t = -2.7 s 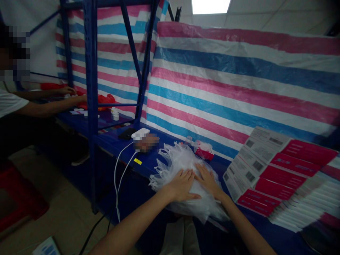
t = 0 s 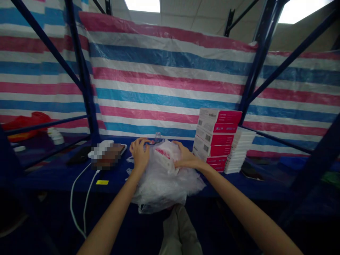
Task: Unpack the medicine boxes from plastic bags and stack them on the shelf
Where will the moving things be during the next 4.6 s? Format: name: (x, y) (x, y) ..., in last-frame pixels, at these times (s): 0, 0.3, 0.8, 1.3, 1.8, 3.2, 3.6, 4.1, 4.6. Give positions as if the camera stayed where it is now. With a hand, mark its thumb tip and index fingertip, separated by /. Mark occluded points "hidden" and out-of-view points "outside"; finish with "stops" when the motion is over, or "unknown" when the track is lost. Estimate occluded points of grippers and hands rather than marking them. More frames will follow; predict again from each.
pink and white medicine box: (166, 156) (174, 166) (167, 168) (168, 171) (168, 166) (168, 166) (170, 166) (165, 167) (166, 160)
translucent white plastic bag: (164, 164) (168, 168) (170, 167) (172, 166) (175, 170) (168, 176) (171, 177) stops
left hand: (148, 145)/(152, 143) (167, 165)/(169, 161) (155, 159)/(157, 159) (153, 150)/(149, 152) (163, 166)/(167, 160) (159, 154)/(157, 161) (152, 169)/(158, 165) (164, 153)/(166, 153) (157, 157)/(159, 158)
right hand: (173, 167)/(172, 142) (180, 179)/(173, 152) (182, 162)/(180, 163) (189, 160)/(186, 160) (175, 169)/(173, 159) (185, 162)/(182, 157) (190, 171)/(185, 161) (168, 175)/(168, 153) (166, 163)/(175, 149)

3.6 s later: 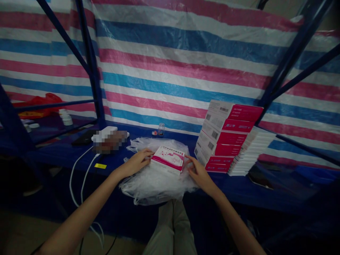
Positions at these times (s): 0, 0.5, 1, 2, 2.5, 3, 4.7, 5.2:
pink and white medicine box: (168, 159) (163, 159) (164, 153) (234, 82) (249, 103) (245, 103) (249, 97) (249, 97)
translucent white plastic bag: (160, 174) (160, 174) (160, 174) (160, 174) (160, 174) (160, 174) (178, 162) (184, 167)
left hand: (149, 160)/(156, 157) (164, 146)/(166, 145) (156, 149)/(158, 150) (232, 103)/(188, 65) unknown
right hand: (189, 167)/(186, 156) (165, 168)/(168, 146) (164, 156)/(175, 142) (240, 113)/(251, 82) (263, 96)/(264, 86) (259, 100)/(249, 101) (192, 153)/(193, 140) (201, 151)/(198, 145)

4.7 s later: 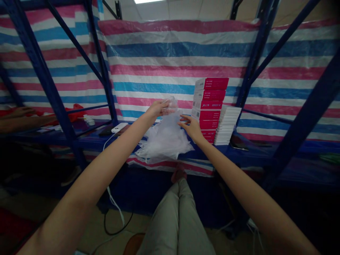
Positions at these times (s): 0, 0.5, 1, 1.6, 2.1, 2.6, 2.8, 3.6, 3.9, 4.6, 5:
translucent white plastic bag: (169, 127) (171, 127) (174, 134) (169, 138) (163, 137) (160, 137) (164, 131) (167, 138) (166, 139) (167, 141) (168, 140)
left hand: (170, 104)/(174, 102) (160, 97)/(164, 99) (170, 141)/(172, 139) (163, 127)/(167, 125) (155, 126)/(160, 122) (150, 122)/(156, 120) (140, 121)/(145, 113) (163, 135)/(161, 136) (167, 129)/(167, 129) (169, 124)/(180, 137) (168, 129)/(173, 134)
right hand: (178, 122)/(179, 116) (181, 119)/(182, 118) (183, 122)/(184, 124) (181, 134)/(177, 132) (176, 130)/(169, 123) (173, 124)/(169, 124) (185, 114)/(182, 113) (191, 124)/(185, 126) (176, 135)/(178, 132) (174, 136)/(175, 135) (180, 136)/(182, 131)

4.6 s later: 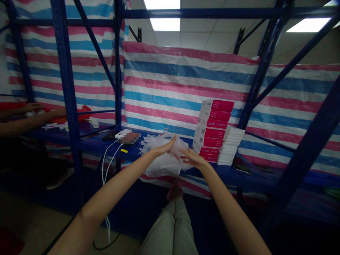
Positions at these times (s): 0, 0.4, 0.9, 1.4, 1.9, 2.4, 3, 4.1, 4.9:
left hand: (176, 137)/(185, 152) (174, 142)/(178, 147) (155, 147)/(156, 148) (167, 137)/(161, 135) (163, 135)/(166, 136) (174, 136)/(170, 134) (167, 148)/(168, 143) (156, 142)/(162, 140) (156, 142)/(162, 138)
right hand: (179, 149)/(180, 148) (185, 151)/(187, 145) (187, 151)/(189, 146) unknown

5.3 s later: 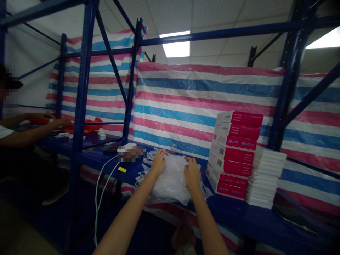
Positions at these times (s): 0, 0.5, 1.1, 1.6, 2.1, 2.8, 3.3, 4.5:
translucent white plastic bag: (173, 176) (173, 177) (172, 176) (174, 176) (172, 176) (170, 167) (181, 168) (169, 172)
left hand: (162, 160)/(168, 156) (162, 159)/(168, 153) (161, 160)/(166, 151) (163, 162)/(169, 155) (166, 163)/(172, 159) (179, 140)/(175, 140) (163, 151)/(168, 145) (164, 173)/(172, 164)
right hand: (189, 166)/(185, 158) (189, 165)/(184, 158) (191, 168)/(185, 159) (193, 169)/(187, 160) (192, 165)/(186, 162) (174, 149)/(182, 142) (204, 161)/(191, 152) (176, 162)/(172, 162)

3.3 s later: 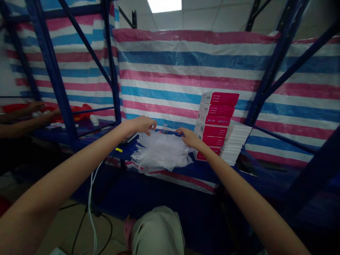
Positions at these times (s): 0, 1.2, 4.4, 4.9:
translucent white plastic bag: (164, 149) (155, 151) (162, 151) (159, 151)
left hand: (150, 136)/(154, 130) (154, 152)/(160, 144) unknown
right hand: (186, 140)/(176, 133) (163, 143)/(160, 143) (171, 145)/(169, 141) (200, 90)/(212, 86)

